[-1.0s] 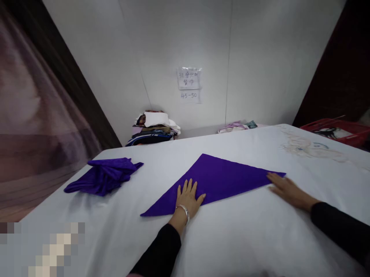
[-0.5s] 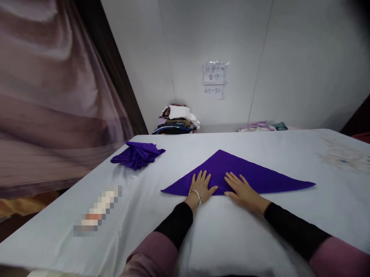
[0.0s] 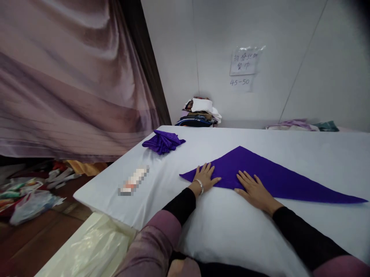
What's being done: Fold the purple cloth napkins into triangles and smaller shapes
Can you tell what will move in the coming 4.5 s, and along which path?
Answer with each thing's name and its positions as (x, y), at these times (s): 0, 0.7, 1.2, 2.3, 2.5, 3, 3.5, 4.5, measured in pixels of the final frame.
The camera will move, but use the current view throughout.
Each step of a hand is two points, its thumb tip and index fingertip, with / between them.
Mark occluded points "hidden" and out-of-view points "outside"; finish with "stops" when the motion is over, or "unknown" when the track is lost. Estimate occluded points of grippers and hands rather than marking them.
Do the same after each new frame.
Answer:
left hand: (221, 178)/(215, 167) (182, 179)/(183, 176) (179, 176)/(181, 177) (193, 188)/(190, 175) (185, 176)/(177, 168) (235, 188)/(231, 173) (224, 176)/(220, 163) (226, 182)/(224, 170)

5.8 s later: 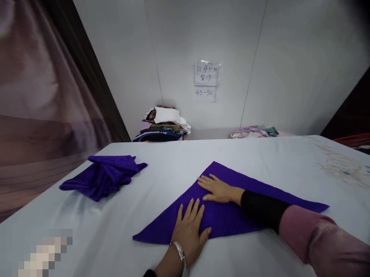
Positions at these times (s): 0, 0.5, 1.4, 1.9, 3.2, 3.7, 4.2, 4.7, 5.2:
left hand: (210, 229)/(205, 205) (208, 227)/(204, 205) (208, 223)/(203, 202) (206, 222)/(202, 200) (269, 248)/(255, 211) (227, 236)/(214, 207) (159, 221)/(146, 207) (222, 220)/(211, 198) (118, 227)/(116, 219)
right hand: (204, 201)/(197, 183) (208, 227)/(197, 200) (274, 189)/(271, 179) unknown

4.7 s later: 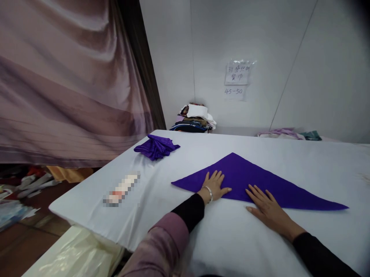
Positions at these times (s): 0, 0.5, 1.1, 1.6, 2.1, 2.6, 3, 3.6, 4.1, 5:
left hand: (231, 188)/(225, 175) (164, 173)/(162, 171) (174, 186)/(175, 186) (172, 184)/(172, 185) (172, 183)/(172, 186) (209, 212)/(210, 193) (196, 203)/(195, 186) (235, 191)/(228, 175) (176, 174)/(166, 168) (218, 193)/(215, 179)

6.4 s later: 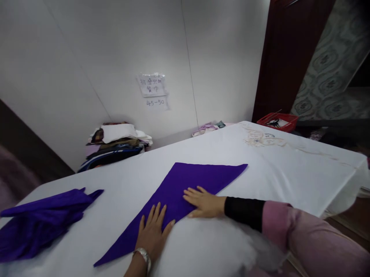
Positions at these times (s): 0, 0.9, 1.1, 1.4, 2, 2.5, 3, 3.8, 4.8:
left hand: (172, 221)/(165, 206) (173, 224)/(167, 207) (173, 224)/(167, 207) (173, 224)/(167, 207) (175, 222)/(168, 207) (210, 215)/(200, 194) (147, 246)/(135, 233) (176, 215)/(168, 201) (158, 229)/(151, 214)
right hand: (189, 218)/(182, 196) (168, 189)/(166, 179) (186, 160)/(190, 154) (183, 221)/(174, 203) (240, 175)/(237, 168) (207, 219)/(198, 202) (207, 221)/(198, 203) (207, 221)/(197, 204) (168, 197)/(167, 183)

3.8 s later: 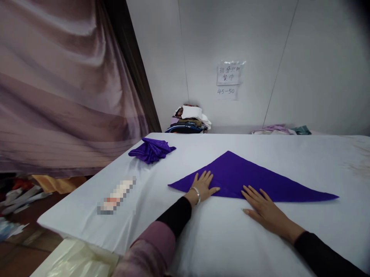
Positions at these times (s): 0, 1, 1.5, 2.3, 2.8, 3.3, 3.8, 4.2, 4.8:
left hand: (219, 188)/(214, 175) (203, 188)/(200, 176) (201, 188)/(197, 176) (203, 194)/(204, 179) (204, 193)/(204, 179) (203, 192)/(203, 178) (202, 190)/(202, 176) (203, 190)/(203, 176) (247, 208)/(242, 185)
right hand: (246, 211)/(240, 192) (216, 170)/(217, 161) (227, 165)/(232, 158) (226, 168)/(228, 159) (254, 168)/(259, 160) (286, 183)/(291, 175) (267, 202)/(263, 185) (332, 200)/(338, 190) (253, 211)/(248, 191)

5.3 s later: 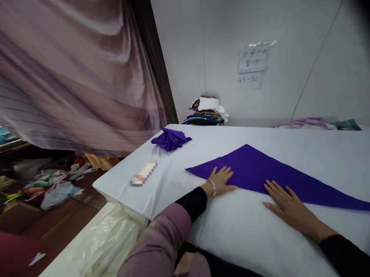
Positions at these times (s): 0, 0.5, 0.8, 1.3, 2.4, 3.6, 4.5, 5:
left hand: (238, 188)/(234, 172) (185, 164)/(184, 163) (188, 171)/(187, 171) (190, 165)/(191, 166) (231, 175)/(228, 162) (242, 186)/(241, 172) (242, 186)/(240, 172) (239, 184)/(239, 173)

